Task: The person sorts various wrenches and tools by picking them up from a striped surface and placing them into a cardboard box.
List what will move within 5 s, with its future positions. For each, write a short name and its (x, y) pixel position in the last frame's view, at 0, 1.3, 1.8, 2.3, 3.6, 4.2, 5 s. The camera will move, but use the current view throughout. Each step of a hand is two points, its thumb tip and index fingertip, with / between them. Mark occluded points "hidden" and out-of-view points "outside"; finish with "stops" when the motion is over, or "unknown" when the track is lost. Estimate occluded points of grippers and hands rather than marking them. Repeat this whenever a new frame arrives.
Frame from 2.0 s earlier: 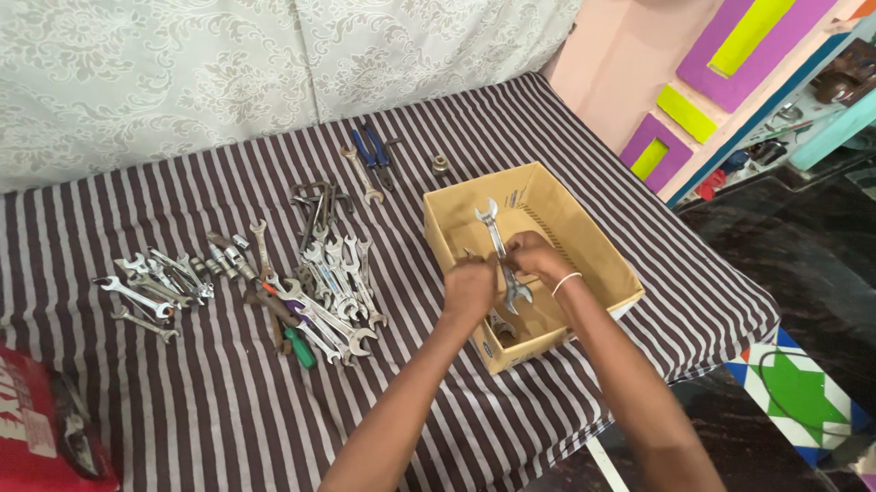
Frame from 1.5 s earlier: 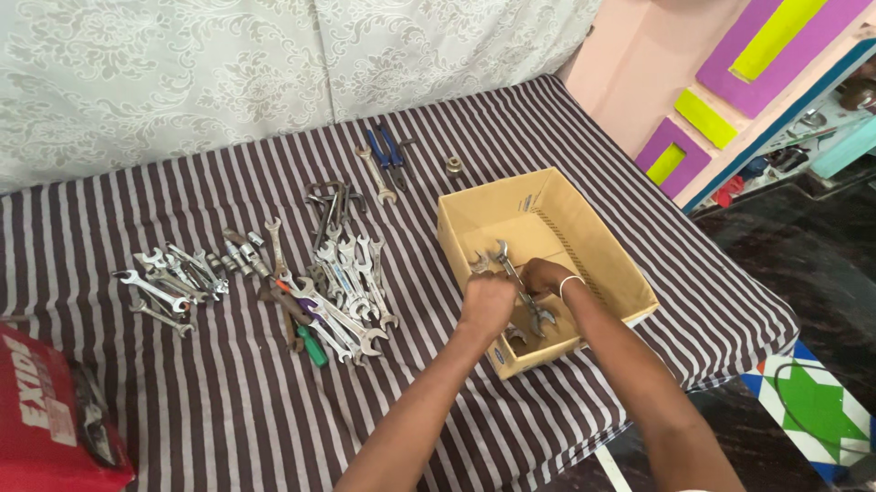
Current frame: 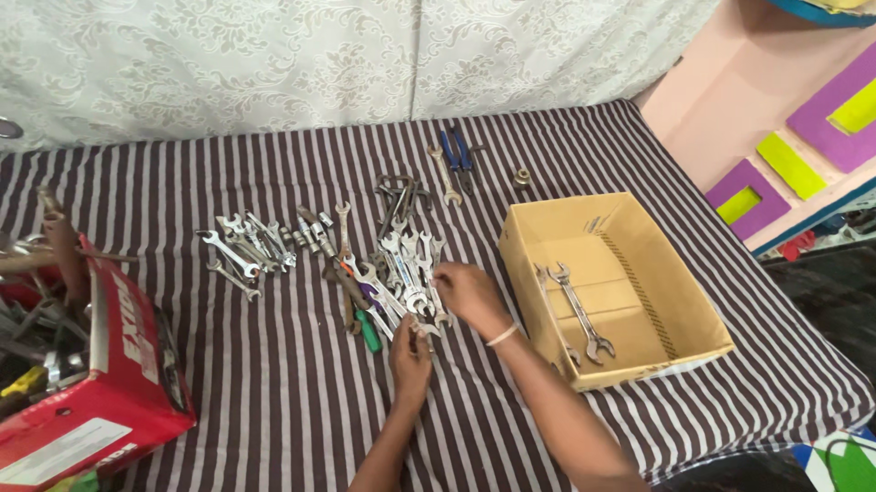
shiny open-ended wrench: (405, 273) (409, 285) (410, 284) (433, 271) (602, 300) (604, 316) (606, 316)
left hand: (421, 332)/(409, 313) (412, 325)/(405, 311) (422, 311)/(408, 286) (445, 304)/(427, 266) (569, 333)/(583, 317) (568, 342)/(584, 329) (437, 330)/(431, 308)
right hand: (435, 283)/(435, 280) (407, 289)/(411, 289) (408, 287)/(409, 285) (434, 276)/(432, 273) (604, 297)/(605, 300) (612, 314)/(616, 320) (468, 286)/(466, 281)

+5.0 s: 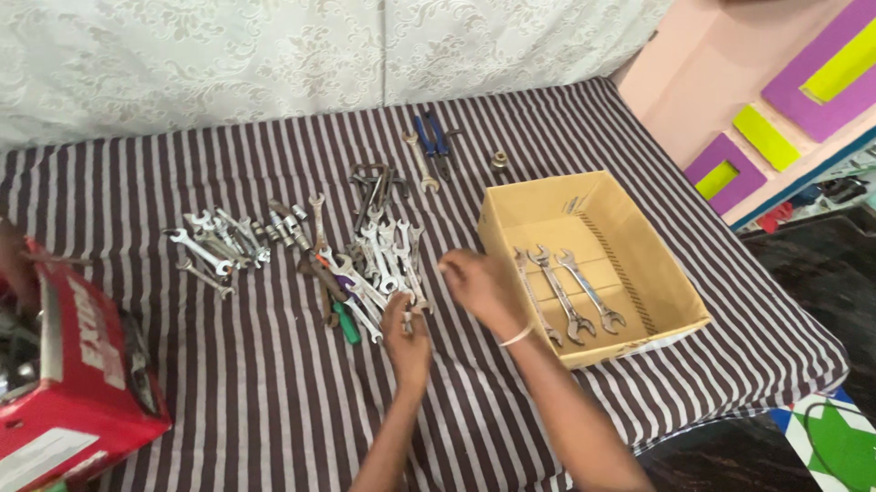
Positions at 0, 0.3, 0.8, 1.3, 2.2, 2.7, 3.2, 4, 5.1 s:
large open-ended wrench: (372, 294) (372, 294) (369, 294) (384, 309) (446, 275) (535, 245) (591, 253) (611, 291) (603, 282)
left hand: (419, 314)/(412, 293) (383, 320)/(381, 306) (376, 328)/(374, 315) (392, 324)/(394, 317) (450, 301)/(452, 294) (533, 279)/(538, 267) (562, 321)/(564, 289) (560, 323)/(564, 310) (559, 321)/(561, 317)
right hand: (447, 268)/(445, 264) (393, 310)/(396, 304) (382, 321)/(391, 308) (402, 325)/(399, 323) (453, 295)/(450, 283) (531, 260)/(531, 253) (585, 261)/(591, 253) (612, 289)/(614, 282) (599, 314)/(604, 312)

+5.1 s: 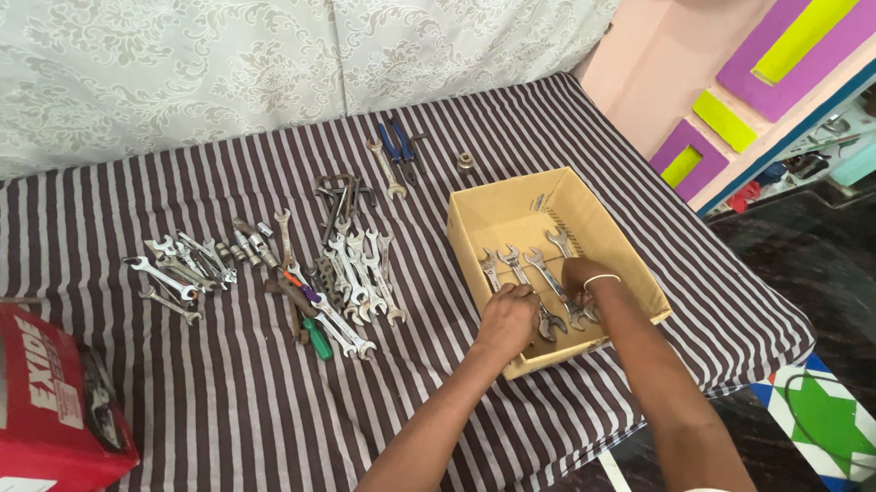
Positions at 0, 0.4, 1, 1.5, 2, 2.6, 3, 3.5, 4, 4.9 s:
medium open-ended wrench: (387, 279) (387, 279) (387, 279) (387, 279) (387, 279) (390, 281) (402, 301) (474, 258) (529, 201) (503, 221)
left hand: (531, 313)/(532, 309) (530, 309)/(530, 306) (484, 287)/(488, 267) (382, 298)/(378, 288) (375, 288)/(371, 289) (388, 292)/(385, 293) (400, 291)/(401, 290) (473, 246)/(475, 246) (514, 305)/(515, 298) (513, 323)/(516, 312)
right hand: (574, 302)/(579, 300) (553, 295)/(565, 296) (484, 237)/(485, 233) (404, 288)/(403, 285) (386, 290)/(396, 289) (394, 298)/(395, 299) (403, 306)/(404, 303) (475, 254)/(475, 254) (532, 201)/(530, 204) (504, 216)/(507, 215)

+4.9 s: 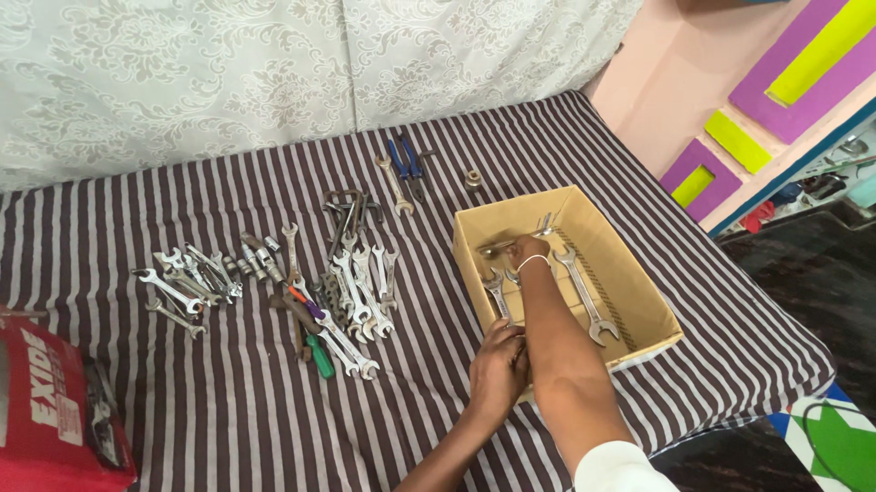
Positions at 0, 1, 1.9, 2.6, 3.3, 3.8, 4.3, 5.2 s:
stacked silver wrenches: hidden (364, 282) (364, 282) (364, 282) (370, 276) (382, 284) (400, 300) (499, 285)
left hand: (523, 351)/(527, 340) (430, 337)/(429, 326) (402, 353)/(390, 335) (400, 353)/(388, 333) (395, 352)/(388, 334) (395, 351)/(390, 334) (399, 348)/(390, 331) (472, 319)/(478, 296)
right hand: (515, 236)/(518, 235) (408, 218)/(405, 214) (377, 318)/(390, 312) (361, 295)/(375, 294) (364, 289)/(371, 293) (372, 287)/(385, 286) (397, 307)/(404, 302) (494, 277)/(490, 277)

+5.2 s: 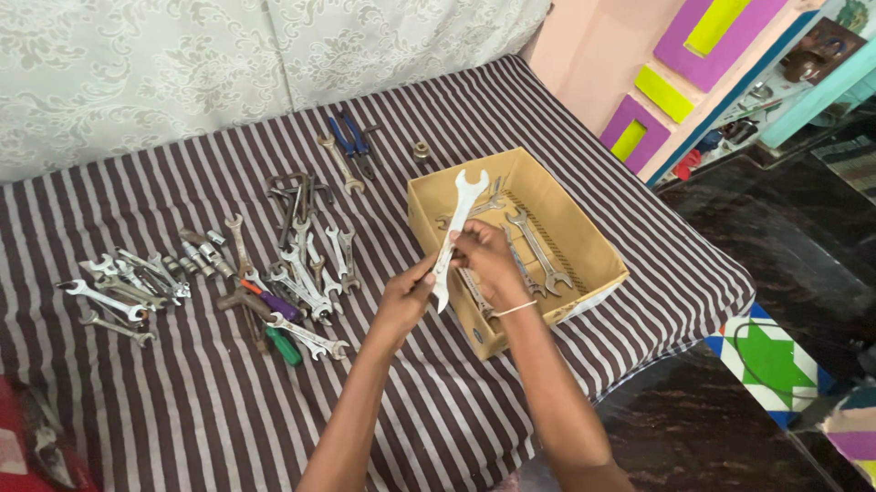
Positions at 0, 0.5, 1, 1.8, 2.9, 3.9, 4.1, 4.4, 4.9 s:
stacked silver wrenches: (454, 235) (498, 194) (495, 192) (476, 201) stops
pair of bright chrome wrenches: (307, 280) (307, 280) (307, 280) (307, 280) (307, 280) (307, 280) (307, 280) (322, 287) (356, 312)
left hand: (434, 277)/(438, 254) (488, 231)/(483, 206) (462, 221)/(464, 211) (451, 211)/(451, 200) (430, 315)/(429, 304) (320, 339)/(320, 321) (318, 341)/(318, 324) (319, 338)/(318, 322) (344, 331)/(336, 320)
right hand: (452, 234)/(448, 234) (500, 193)/(498, 195) (489, 191)/(485, 191) (475, 201)/(475, 198) (471, 164)/(470, 157) (310, 286)/(314, 267) (309, 288)/(318, 268) (324, 295)/(331, 289) (356, 319)/(357, 314)

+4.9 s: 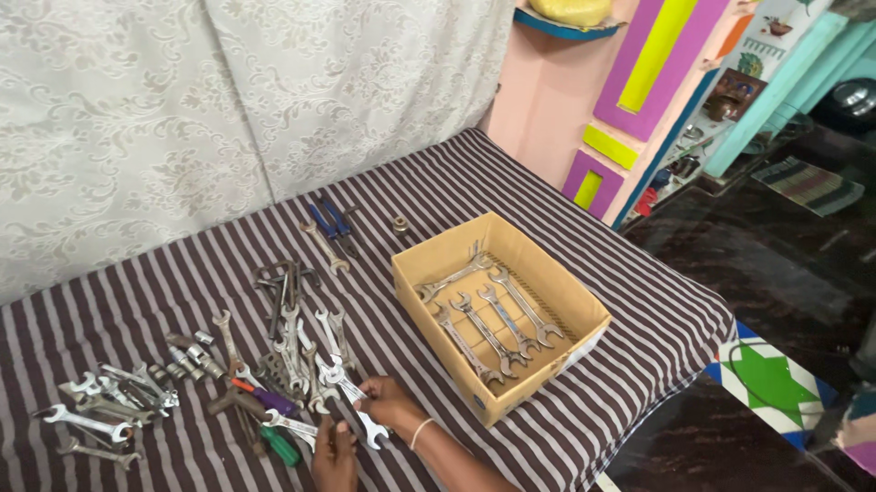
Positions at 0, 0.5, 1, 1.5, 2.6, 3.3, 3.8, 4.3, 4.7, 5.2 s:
pair of bright chrome wrenches: (353, 399) (373, 379) (450, 311) (482, 297) (481, 317) (492, 320) (497, 321) (491, 327) stops
left hand: (342, 421)/(333, 410) (379, 395)/(370, 367) (453, 328)/(446, 299) (486, 305)/(475, 292) (481, 292)/(490, 294) (460, 301)/(463, 298) (471, 298)/(469, 295) (480, 296)/(478, 284) (376, 338)/(375, 328) (329, 372)/(327, 360)
right hand: (354, 405)/(354, 400) (371, 384)/(367, 380) (448, 311)/(443, 304) (481, 292)/(479, 286) (488, 319)/(490, 315) (498, 296)/(498, 294) (499, 296)/(498, 294) (491, 285)/(494, 281) (485, 257)/(485, 256) (352, 324)/(351, 322)

